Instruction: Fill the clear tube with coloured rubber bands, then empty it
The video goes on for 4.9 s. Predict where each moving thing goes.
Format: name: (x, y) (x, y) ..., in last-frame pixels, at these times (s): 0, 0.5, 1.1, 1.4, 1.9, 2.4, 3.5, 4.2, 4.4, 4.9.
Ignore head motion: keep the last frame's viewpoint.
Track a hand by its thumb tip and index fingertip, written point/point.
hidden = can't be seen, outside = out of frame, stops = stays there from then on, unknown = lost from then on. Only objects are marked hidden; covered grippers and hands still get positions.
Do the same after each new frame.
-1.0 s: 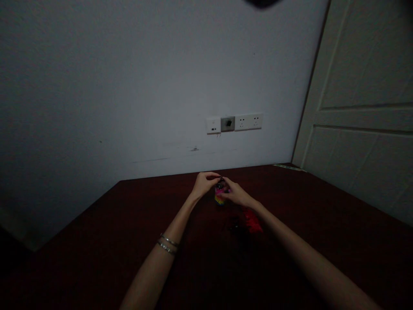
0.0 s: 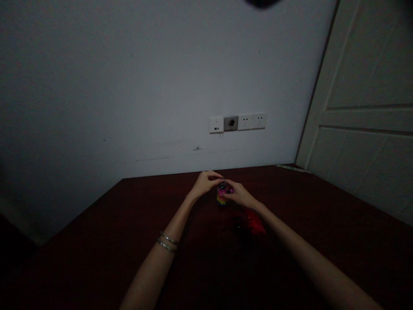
small bunch of black rubber bands: hidden hidden hidden hidden hidden (234, 225) (232, 223) (234, 224) (233, 224) (228, 199)
left hand: (222, 180)/(224, 179) (221, 178)/(223, 175) (218, 190)/(219, 178) (208, 181)/(211, 183) (204, 184)/(205, 189) stops
right hand: (221, 195)/(219, 184) (222, 195)/(219, 184) (235, 205)/(228, 204) (232, 204)/(230, 207) (238, 215)/(235, 217) (242, 232)/(235, 222) (236, 225)/(234, 222) (236, 227)/(235, 224) (236, 227)/(236, 225) (229, 199)/(230, 200)

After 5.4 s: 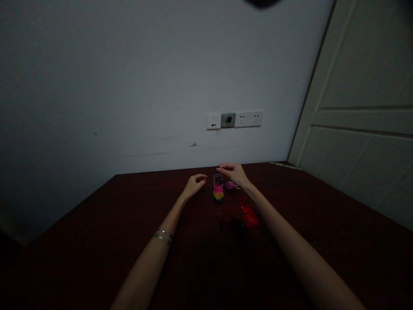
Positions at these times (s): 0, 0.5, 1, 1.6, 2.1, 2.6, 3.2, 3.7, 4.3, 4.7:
black rubber band: hidden hidden hidden hidden hidden hidden (220, 168) (218, 177) hidden hidden
left hand: (205, 181)/(208, 178) (222, 190)/(221, 170) (221, 188)/(223, 175) (215, 195)/(220, 179) (199, 189)/(203, 184) (197, 187)/(200, 185) (216, 188)/(216, 172) (224, 188)/(221, 173) (222, 190)/(218, 171) (211, 163)/(211, 156)
right hand: (217, 169)/(218, 169) (217, 176)/(216, 175) (218, 172)/(218, 176) (229, 187)/(225, 187) (229, 190)/(227, 191) (229, 189)/(227, 191) (221, 168)/(221, 169) (220, 177)/(220, 180) (224, 168)/(229, 177) (233, 166)/(235, 174)

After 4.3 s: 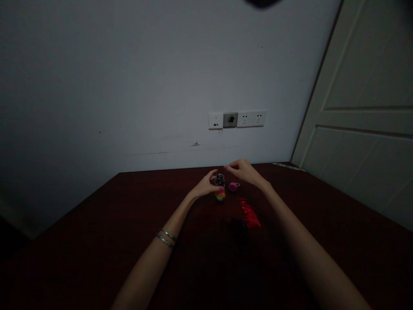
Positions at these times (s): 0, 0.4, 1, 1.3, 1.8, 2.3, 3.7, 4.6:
small bunch of black rubber bands: hidden hidden hidden (237, 224) (238, 224) (236, 221) (219, 177) (219, 174)
left hand: (223, 190)/(220, 170) (212, 162)/(213, 155) (241, 234)/(240, 221) (242, 240)/(240, 222) (235, 228)/(239, 224) (231, 223)/(236, 223) (216, 180)/(218, 178) (216, 175)/(220, 176)
right hand: (225, 167)/(231, 177) (235, 166)/(237, 174) (245, 191)/(248, 200) (242, 192)/(245, 200) (244, 192)/(247, 200) (244, 192)/(247, 200) (241, 189)/(243, 198) (220, 187)/(219, 170)

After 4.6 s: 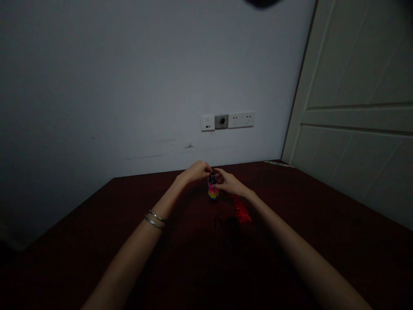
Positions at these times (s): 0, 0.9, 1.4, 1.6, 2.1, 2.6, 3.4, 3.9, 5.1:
small bunch of black rubber bands: hidden hidden hidden hidden hidden hidden (228, 217) (229, 218) (212, 169)
left hand: (208, 174)/(213, 176) (211, 172)/(214, 176) (211, 177)/(211, 174) (210, 180)/(210, 175) (209, 176)/(211, 176) (209, 173)/(211, 172) (193, 181)/(192, 181) stops
right hand: (213, 186)/(212, 170) (211, 184)/(210, 173) (212, 185)/(210, 174) (212, 185)/(210, 174) (213, 186)/(209, 173) (213, 187)/(210, 170) (234, 220)/(229, 216) (236, 220)/(233, 220) (212, 169)/(213, 170)

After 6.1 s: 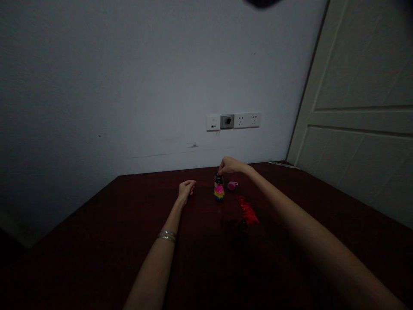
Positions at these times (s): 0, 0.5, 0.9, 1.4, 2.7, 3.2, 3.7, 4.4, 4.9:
left hand: (196, 182)/(196, 182) (197, 182)/(196, 182) (200, 178)/(201, 174) (222, 189)/(223, 174) unknown
right hand: (220, 174)/(220, 175) (224, 169)/(224, 170) (233, 180)/(225, 174) (234, 179)/(220, 177) unknown

